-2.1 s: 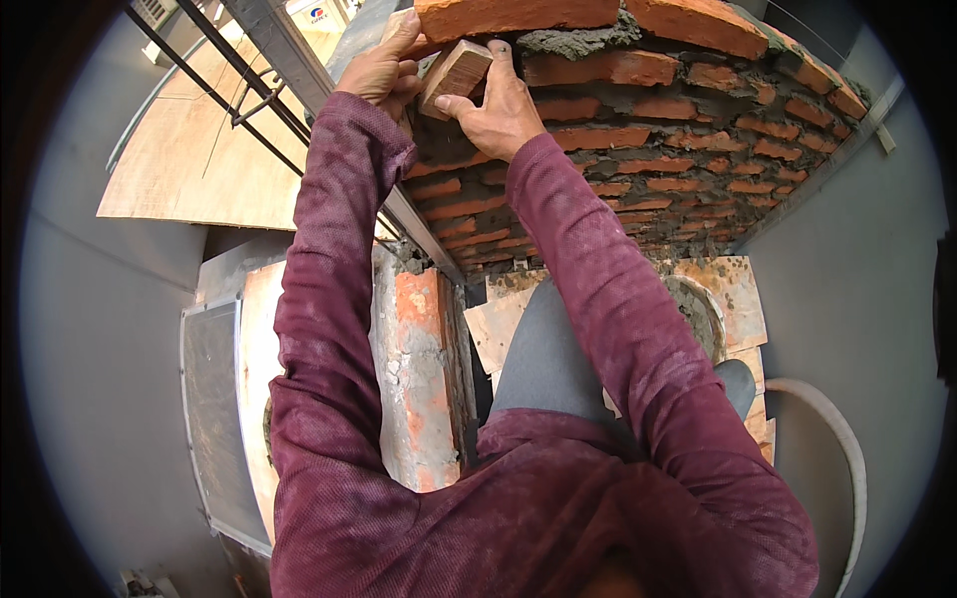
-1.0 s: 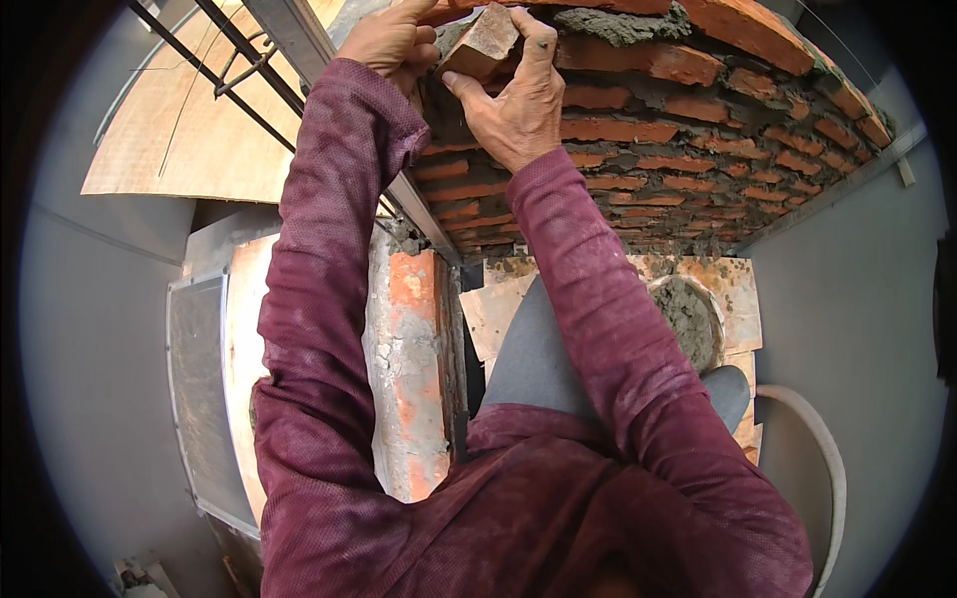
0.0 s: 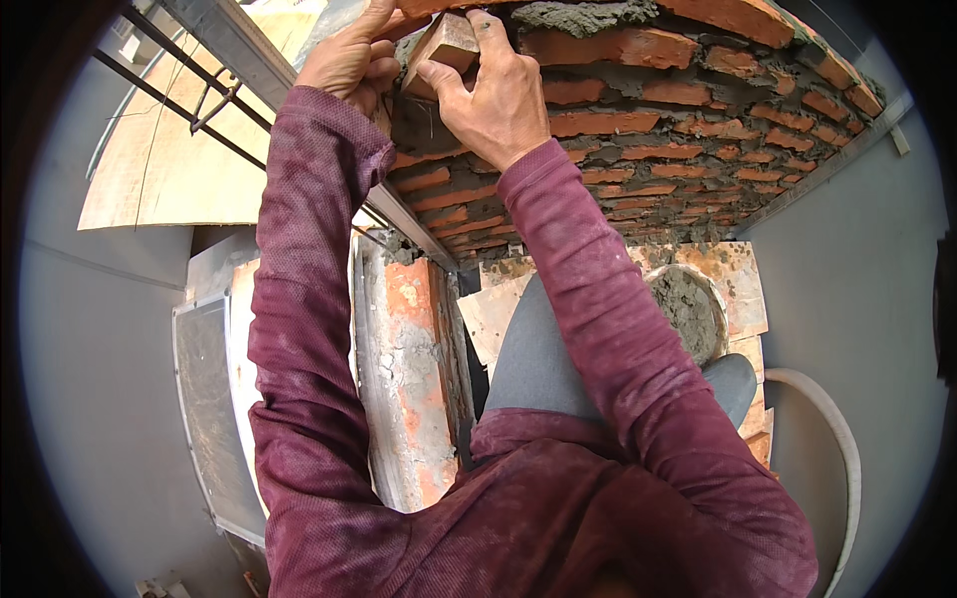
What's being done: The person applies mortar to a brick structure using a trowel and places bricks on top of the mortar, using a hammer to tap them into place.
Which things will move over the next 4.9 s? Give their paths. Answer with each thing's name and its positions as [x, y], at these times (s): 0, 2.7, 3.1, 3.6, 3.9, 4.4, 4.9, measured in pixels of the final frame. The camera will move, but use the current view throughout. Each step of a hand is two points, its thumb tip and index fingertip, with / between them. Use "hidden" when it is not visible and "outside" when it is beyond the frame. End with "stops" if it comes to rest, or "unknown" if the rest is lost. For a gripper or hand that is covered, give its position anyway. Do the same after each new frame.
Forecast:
steel trowel with wooden handle: hidden [628, 372] [640, 369] [850, 148] outside outside [543, 125]
full orange brick: [449, 4] outside outside outside outside outside outside
left hand: outside/[408, 11] outside outside outside outside outside outside
right hand: [426, 66]/[470, 20] [721, 450]/[713, 450] [644, 372]/[662, 351] [884, 289]/[897, 218] unknown

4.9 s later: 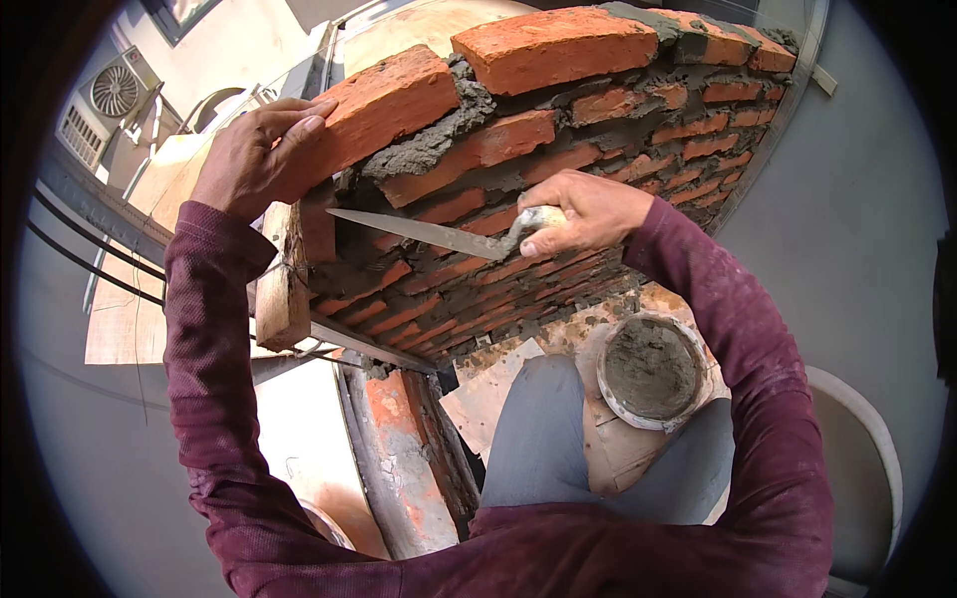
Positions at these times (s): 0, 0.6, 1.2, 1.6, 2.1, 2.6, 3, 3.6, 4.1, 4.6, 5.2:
steel trowel with wooden handle: [449, 238] [568, 213] [634, 130] [564, 130] [657, 237] [608, 222] [692, 215] [545, 314] [602, 293] [502, 115] [480, 149]
full orange brick: [374, 111] [359, 126] [377, 166] [376, 181] [380, 172] [385, 185] [383, 173] [399, 191] [395, 191] [386, 181] [390, 184]
left hand: [322, 117]/[326, 108] [326, 173]/[336, 137] [423, 209]/[405, 131] [417, 224]/[409, 134] [380, 234]/[387, 149] [384, 245]/[401, 166] [377, 240]/[372, 164] [318, 229]/[321, 228] [315, 226]/[320, 229] [467, 226]/[436, 154] [487, 224]/[437, 138]
right hand: [528, 258]/[537, 238] [661, 165]/[666, 138] outside outside [795, 110]/[745, 95] [660, 146]/[651, 139] [807, 148]/[765, 118] [637, 134]/[600, 143] unknown

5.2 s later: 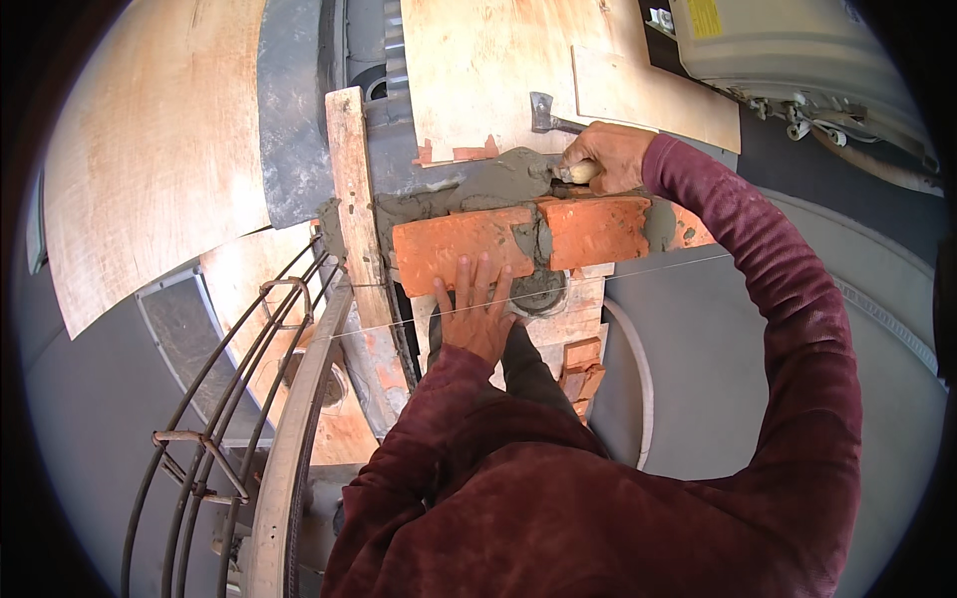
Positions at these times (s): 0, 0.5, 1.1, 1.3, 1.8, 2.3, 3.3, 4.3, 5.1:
steel trowel with wooden handle: [513, 178] [581, 181] [693, 312] [602, 335] [562, 277] [590, 273] [580, 278] [636, 274] [617, 205]
right hand: [602, 184]/[566, 169] [685, 231]/[647, 202] [697, 392]/[703, 368] [614, 392]/[611, 381] [563, 334]/[564, 333] [590, 327]/[597, 324] [568, 340]/[577, 322] [638, 307]/[639, 292] [675, 259]/[661, 224]

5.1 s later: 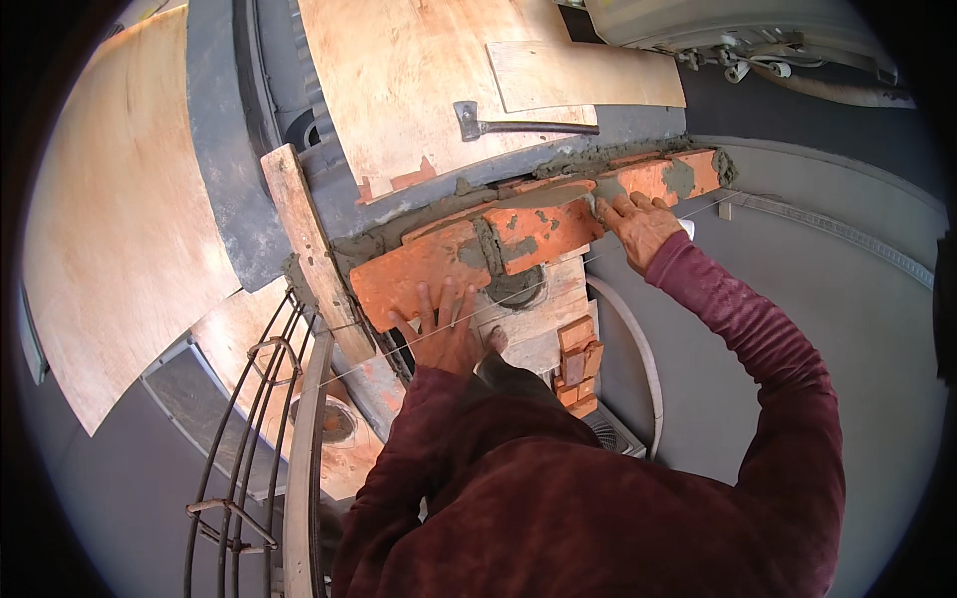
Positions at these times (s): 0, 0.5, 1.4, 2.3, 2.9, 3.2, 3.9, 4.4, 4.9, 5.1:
steel trowel with wooden handle: [556, 194] [502, 193] [529, 286] [509, 291] [662, 281] [640, 166] [542, 146] [531, 161] [544, 163] [525, 163]
left hand: [469, 331]/[472, 291] [458, 330]/[465, 293] [475, 390]/[461, 362] [476, 399]/[462, 375] [440, 404]/[433, 396] [432, 417]/[424, 410] [441, 414]/[434, 411] [443, 408]/[438, 403] [445, 394]/[442, 390] [448, 377]/[444, 373]
right hand: [627, 233]/[606, 202] [561, 222]/[537, 189] [549, 294]/[549, 291] [521, 315]/[519, 304] [708, 318]/[697, 304] [699, 205]/[683, 191] [603, 160]/[580, 145] [584, 167]/[565, 150] [597, 166]/[582, 154] [591, 162]/[570, 147]

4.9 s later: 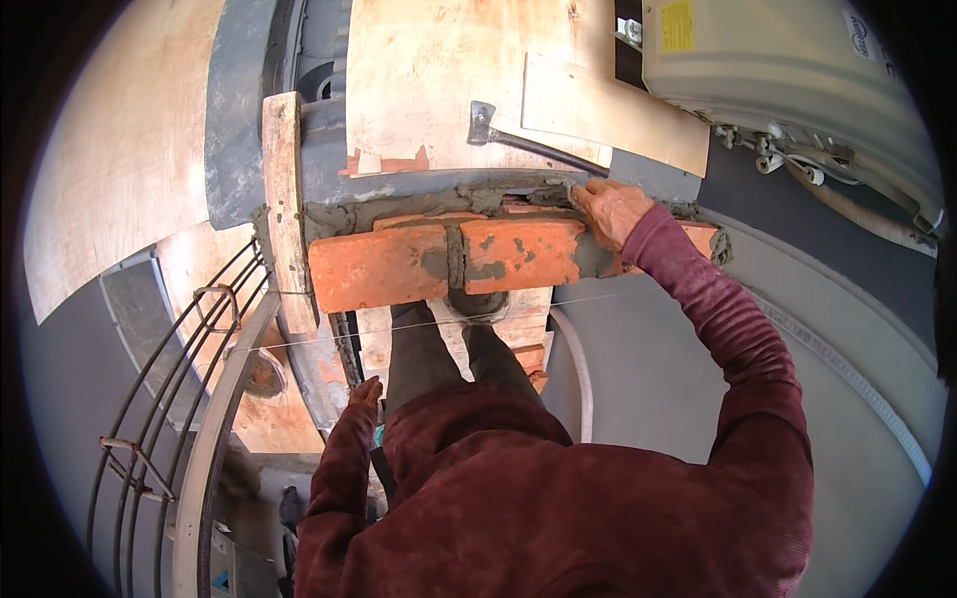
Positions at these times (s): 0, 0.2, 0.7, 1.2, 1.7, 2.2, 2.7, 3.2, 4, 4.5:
steel trowel with wooden handle: [546, 193] [527, 187] [625, 226] [510, 315] [473, 284] [457, 294] [557, 355] [626, 195] [555, 206] [559, 211]
left hand: [379, 384]/[377, 379] [386, 369]/[384, 363] [444, 381]/[416, 343] [422, 389]/[415, 361] [408, 401]/[405, 377] [407, 399]/[407, 377] [431, 377]/[427, 349] [364, 379]/[352, 365] [400, 375]/[395, 365] [425, 373]/[419, 361]
right hand: [598, 213]/[587, 196] [594, 207]/[578, 186] [688, 310]/[686, 279] [519, 345]/[522, 339] [465, 307]/[468, 303] [455, 320]/[458, 310] [585, 400]/[576, 386] [679, 247]/[662, 229] [619, 265]/[600, 232] [616, 290]/[607, 262]

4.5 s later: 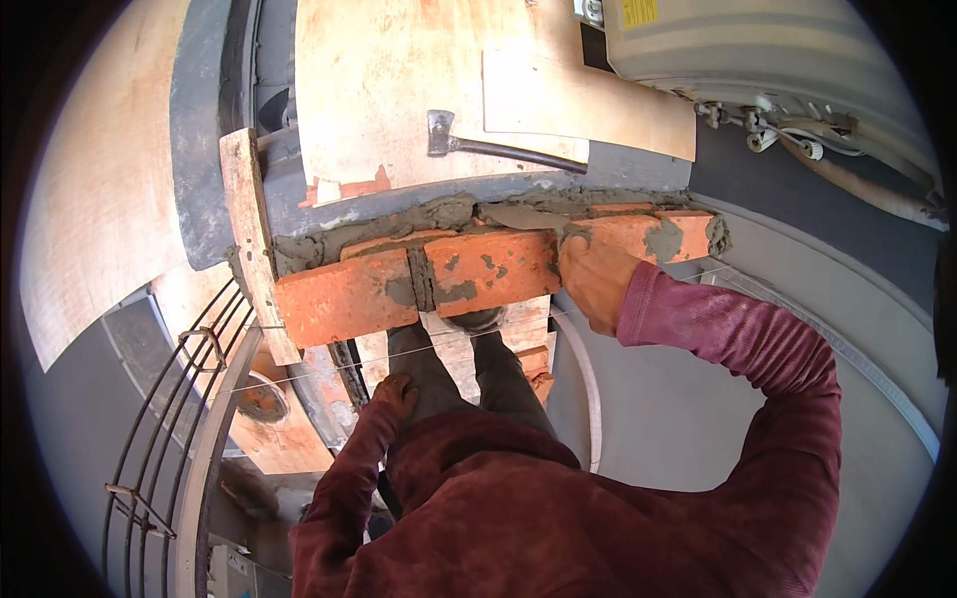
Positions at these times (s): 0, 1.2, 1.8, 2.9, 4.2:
steel trowel with wooden handle: [534, 218] [506, 182] [525, 196] [545, 211] [590, 194]
left hand: [417, 391]/[411, 379] [511, 329]/[488, 273] [504, 327]/[481, 276] [513, 321]/[485, 278] [506, 327]/[484, 277]
right hand: [602, 298]/[590, 269] [587, 233]/[559, 193] [599, 254]/[567, 208] [616, 266]/[585, 222] [665, 242]/[650, 218]

